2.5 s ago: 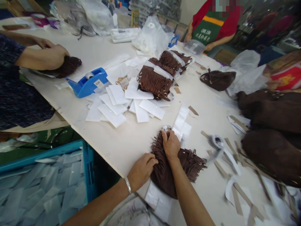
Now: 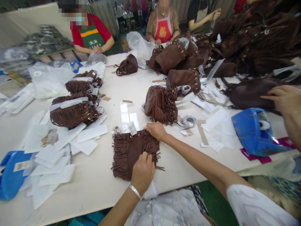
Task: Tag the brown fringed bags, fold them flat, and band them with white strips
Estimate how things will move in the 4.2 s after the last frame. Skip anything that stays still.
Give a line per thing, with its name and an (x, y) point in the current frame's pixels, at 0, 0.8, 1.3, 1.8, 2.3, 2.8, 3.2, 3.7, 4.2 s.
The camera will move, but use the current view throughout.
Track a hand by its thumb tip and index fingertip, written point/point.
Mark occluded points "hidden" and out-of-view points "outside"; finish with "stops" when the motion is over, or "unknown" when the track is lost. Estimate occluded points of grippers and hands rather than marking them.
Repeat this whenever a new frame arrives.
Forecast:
left hand: (152, 162)/(153, 157) (146, 165)/(151, 162) (142, 164)/(145, 161) (145, 163)/(149, 154) (147, 164)/(148, 152) (147, 164)/(148, 152) (149, 165)/(148, 152) (153, 166)/(152, 153) (136, 160)/(143, 154)
right hand: (144, 128)/(148, 129) (145, 126)/(148, 125) (154, 165)/(153, 155) (156, 170)/(153, 167) (155, 153)/(156, 157) (156, 153)/(158, 153) (156, 156)/(154, 155) (162, 148)/(160, 139) (156, 155)/(147, 146)

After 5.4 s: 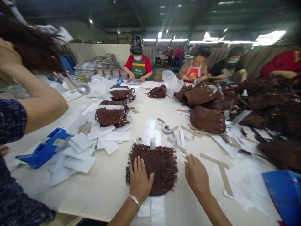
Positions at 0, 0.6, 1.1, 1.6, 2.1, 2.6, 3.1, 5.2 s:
left hand: (152, 172)/(144, 159) (150, 172)/(144, 159) (152, 172)/(145, 159) (152, 174)/(146, 161) (155, 176)/(146, 163) (149, 163)/(150, 152) (141, 162)/(138, 156) (88, 127)/(85, 126)
right hand: (183, 162)/(181, 156) (177, 143)/(175, 140) (183, 140)/(180, 135) (173, 149)/(170, 143) (167, 161)/(165, 157) (161, 164)/(156, 157) (160, 162)/(155, 158) unknown

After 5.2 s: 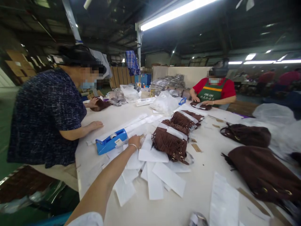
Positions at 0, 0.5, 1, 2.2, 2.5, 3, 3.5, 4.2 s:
brown hang tag with string: hidden (132, 130) (153, 141) hidden hidden hidden hidden hidden
left hand: (142, 140)/(140, 138) (133, 128)/(131, 128) (153, 144)/(155, 133) unknown

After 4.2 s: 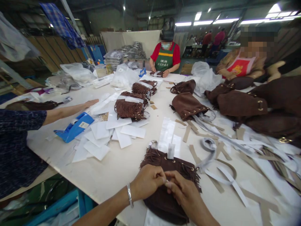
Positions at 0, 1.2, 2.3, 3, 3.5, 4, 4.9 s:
brown fringed bag: (169, 185) (164, 177) (164, 175) (165, 175) (163, 169) (161, 166) (160, 167)
brown hang tag with string: hidden (164, 172) (168, 161) (163, 169) (161, 164) hidden hidden
left hand: (164, 179)/(165, 184) (142, 143)/(143, 148) (146, 159)/(144, 160) (147, 139)/(146, 142) (142, 138)/(142, 140) stops
right hand: (167, 181)/(163, 176) (152, 148)/(151, 149) (148, 156)/(146, 160) (153, 148)/(152, 150) (152, 143)/(150, 145) (152, 143)/(148, 145) (150, 143)/(147, 145)

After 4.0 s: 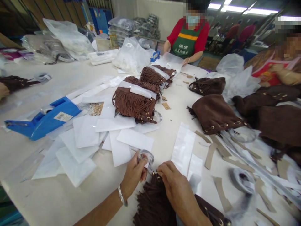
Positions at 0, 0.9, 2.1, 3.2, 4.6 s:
brown fringed bag: (173, 210) (170, 211) (169, 215) (170, 225) outside
brown hang tag with string: hidden hidden outside (178, 222) (153, 198)
left hand: (148, 158)/(147, 161) (146, 157)/(146, 160) (149, 171)/(149, 177) (148, 174)/(149, 173) (152, 181)/(152, 173)
right hand: (165, 173)/(158, 176) (162, 171)/(156, 174) (156, 172)/(153, 172) (155, 163)/(154, 166) (149, 172)/(149, 166)

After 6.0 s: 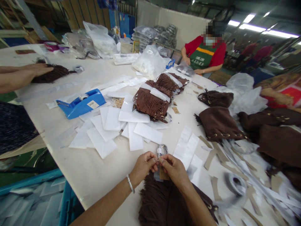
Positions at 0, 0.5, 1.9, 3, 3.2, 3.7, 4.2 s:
brown fringed bag: (173, 201) (173, 202) (171, 205) (177, 217) (181, 211) (181, 195) (184, 188)
brown hang tag with string: (161, 173) (161, 172) hidden (132, 156) (131, 161) stops
left hand: (159, 158)/(157, 161) (156, 158)/(156, 160) (159, 166)/(160, 151) (138, 159)/(139, 149) (157, 163)/(152, 161) (162, 160)/(159, 160) (166, 161)/(163, 163)
right hand: (161, 159)/(160, 162) (162, 159)/(162, 163) (162, 167)/(155, 164) (170, 174)/(168, 166) (176, 156)/(172, 150) (167, 152)/(161, 148) (166, 156)/(163, 151)

